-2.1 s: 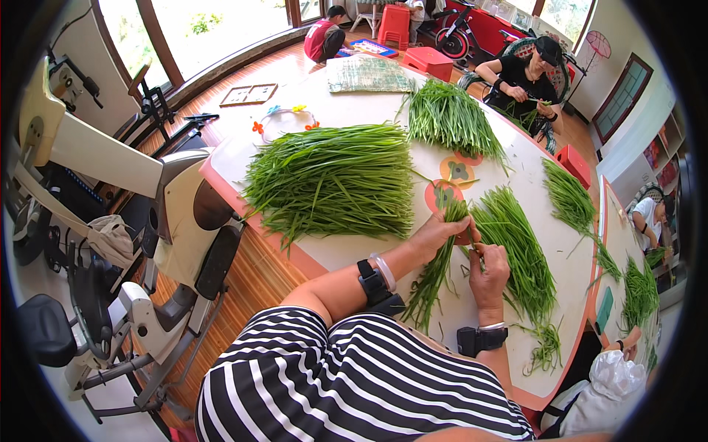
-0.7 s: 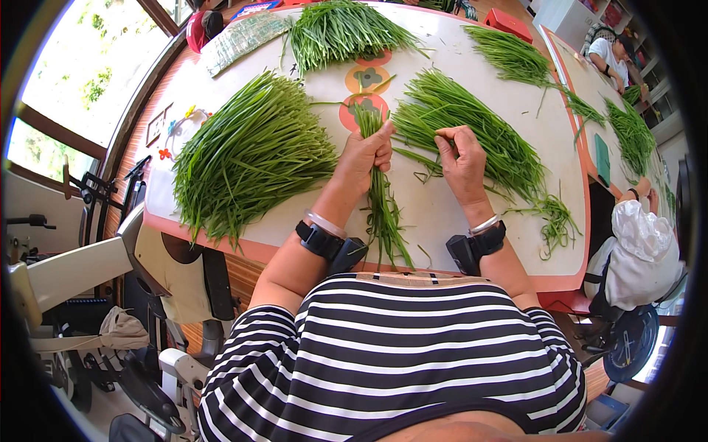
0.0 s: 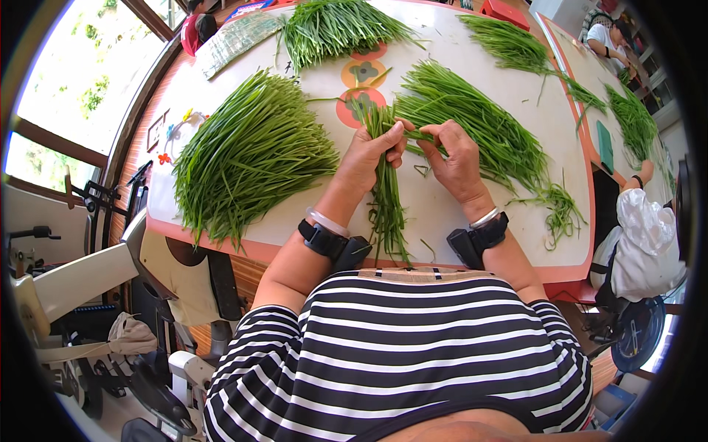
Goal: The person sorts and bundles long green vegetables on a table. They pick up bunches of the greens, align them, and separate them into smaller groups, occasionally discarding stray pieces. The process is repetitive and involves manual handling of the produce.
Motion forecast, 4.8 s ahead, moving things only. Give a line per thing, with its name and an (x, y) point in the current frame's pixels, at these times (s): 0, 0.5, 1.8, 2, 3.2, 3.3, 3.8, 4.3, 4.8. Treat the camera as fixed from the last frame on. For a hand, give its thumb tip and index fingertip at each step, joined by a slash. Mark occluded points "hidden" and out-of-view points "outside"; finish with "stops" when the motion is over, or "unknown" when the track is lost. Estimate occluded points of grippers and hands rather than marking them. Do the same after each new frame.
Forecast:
bunch of green chives: (385, 183) (387, 182) (380, 185) (361, 175) (377, 179) stops
left hand: (400, 124)/(409, 127) (411, 136)/(415, 127) (397, 121)/(401, 129) (321, 97)/(333, 109) (378, 111)/(388, 123) (374, 113)/(382, 127) (394, 124)/(394, 136) (394, 123)/(402, 127) (382, 117)/(383, 129)
right hand: (420, 144)/(423, 134) (419, 142)/(423, 140) (420, 147)/(423, 142) (436, 144)/(435, 139) (436, 134)/(438, 119) (436, 133)/(440, 122) (437, 138)/(438, 127) (428, 141)/(429, 124) (430, 138)/(429, 120)

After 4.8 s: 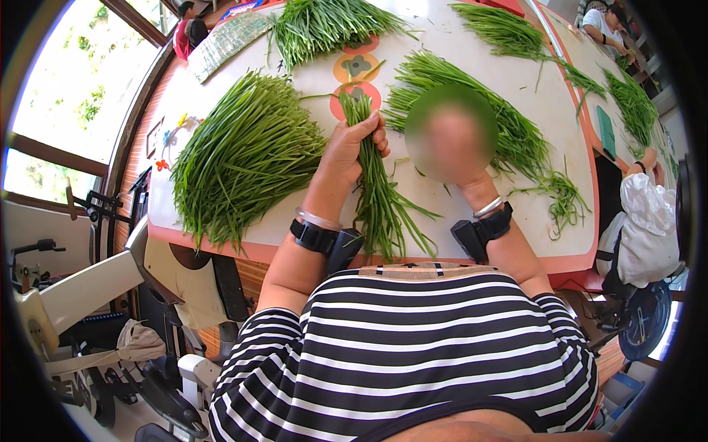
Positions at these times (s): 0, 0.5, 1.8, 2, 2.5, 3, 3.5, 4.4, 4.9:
bunch of green chives: (374, 177) (374, 175) (378, 170) (357, 167) (358, 174) (363, 169) (385, 185) (367, 178) (376, 181)
left hand: (376, 111)/(378, 123) (382, 115)/(384, 126) (373, 107)/(381, 111) (324, 96)/(334, 109) (336, 99)/(348, 111) (347, 101)/(358, 109) (413, 134)/(415, 128) (373, 112)/(374, 119) (391, 117)/(395, 115)
right hand: (427, 130)/(425, 112) (428, 133)/(425, 116) (417, 140)/(417, 133) (426, 134)/(426, 126) (421, 135)/(419, 127) (437, 118)/(441, 117) (414, 134)/(422, 129) (430, 124)/(432, 120) (410, 145)/(415, 137)

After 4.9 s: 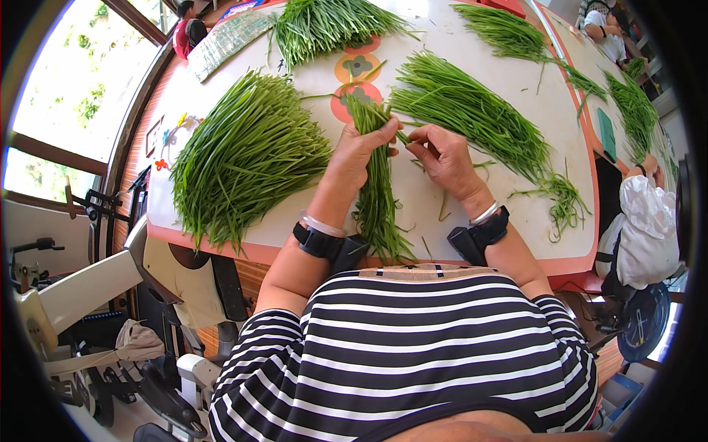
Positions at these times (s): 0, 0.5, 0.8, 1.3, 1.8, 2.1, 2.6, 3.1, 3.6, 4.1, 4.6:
bunch of green chives: (377, 182) (372, 180) (378, 182) (375, 175) (382, 179) (384, 180) (378, 174) (377, 174) (379, 175) (363, 179) (376, 176)
left hand: (393, 119)/(397, 117) (380, 114)/(381, 124) (398, 124)/(402, 123) (371, 116)/(382, 116) (394, 120)/(395, 121) (389, 119)/(391, 119) (357, 104)/(371, 104) (358, 102)/(371, 113) (378, 112)/(383, 121) (331, 111)/(339, 132) (382, 115)/(386, 123)
right hand: (411, 147)/(416, 138) (434, 129)/(436, 126) (427, 125)/(433, 124) (439, 120)/(444, 114) (437, 125)/(442, 122) (424, 139)/(427, 131) (429, 140)/(423, 127) (409, 175)/(399, 129) (411, 178)/(395, 136) (449, 123)/(447, 117) (447, 121)/(447, 115)

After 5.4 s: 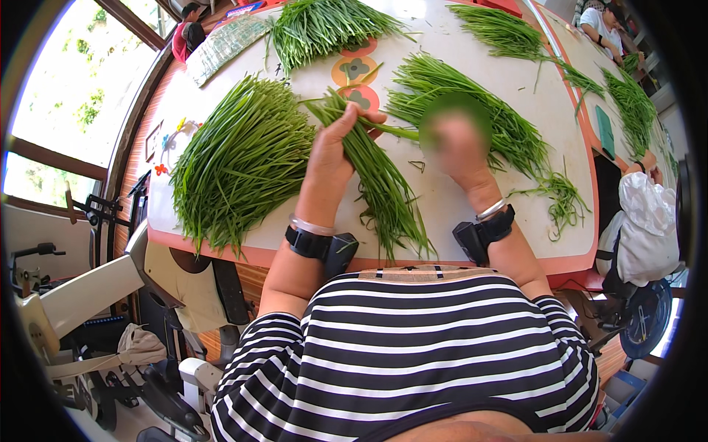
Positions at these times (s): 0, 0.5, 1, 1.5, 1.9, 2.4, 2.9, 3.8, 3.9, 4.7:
bunch of green chives: (374, 171) (370, 179) (379, 181) (367, 173) (370, 179) (378, 182) (360, 171) (364, 172) (364, 174) (285, 207)
left hand: (350, 104)/(361, 110) (373, 114)/(378, 122) (384, 119)/(390, 120) (346, 102)/(356, 110) (374, 116)/(380, 122) (386, 123)/(391, 121) (331, 102)/(343, 103) (346, 109)/(354, 101) (344, 108)/(352, 101) (206, 156)/(228, 156)
right hand: (435, 134)/(433, 128) (440, 132)/(438, 125) (434, 131)/(437, 127) (438, 128)/(440, 125) (426, 138)/(432, 136) (423, 143)/(425, 139) (451, 116)/(444, 119) (416, 151)/(416, 151) (418, 150)/(418, 151) (465, 162)/(471, 165)

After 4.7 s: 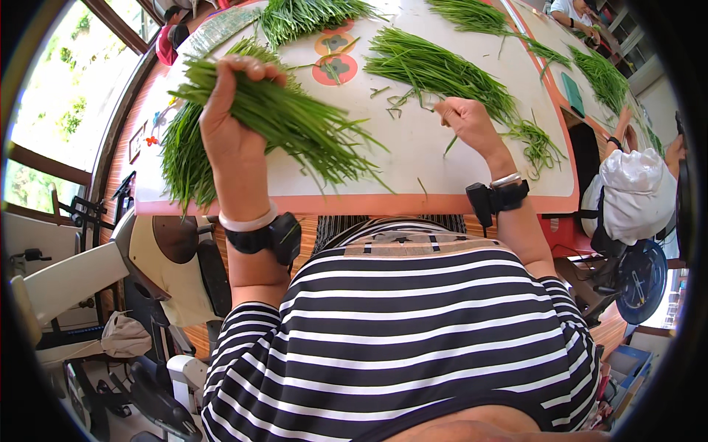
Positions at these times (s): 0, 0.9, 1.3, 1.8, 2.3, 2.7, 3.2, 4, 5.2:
bunch of green chives: (279, 116) (284, 134) (370, 136) (371, 128) stops
left hand: (216, 68)/(235, 67) (204, 69)/(223, 76) (354, 57)/(360, 69) (360, 64)/(362, 76) (365, 69)/(370, 75) (374, 73)/(379, 76) stops
right hand: (438, 110)/(444, 113) (504, 141)/(508, 138) (501, 109)/(501, 103) (416, 70)/(419, 58) (412, 68)/(417, 69) (385, 85)/(388, 81) (406, 84)/(405, 78) (386, 84)/(389, 80) (415, 61)/(413, 56)

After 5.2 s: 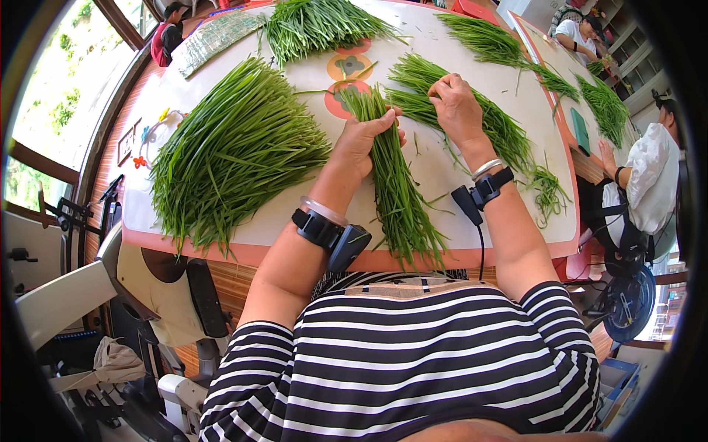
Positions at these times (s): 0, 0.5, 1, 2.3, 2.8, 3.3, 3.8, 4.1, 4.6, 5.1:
left hand: (392, 110)/(395, 113) (387, 106)/(391, 113) (387, 109)/(389, 113) (380, 104)/(382, 109) (383, 102)/(391, 104) (367, 89)/(373, 103) (378, 100)/(379, 109) (386, 107)/(388, 112) stops
right hand: (435, 96)/(434, 90) (411, 111)/(414, 110) (422, 107)/(425, 105) (421, 109)/(429, 109) (404, 127)/(408, 119) (422, 118)/(426, 116) (426, 113)/(429, 113) (404, 123)/(406, 122) (425, 123)/(428, 122) (420, 120)/(424, 119)

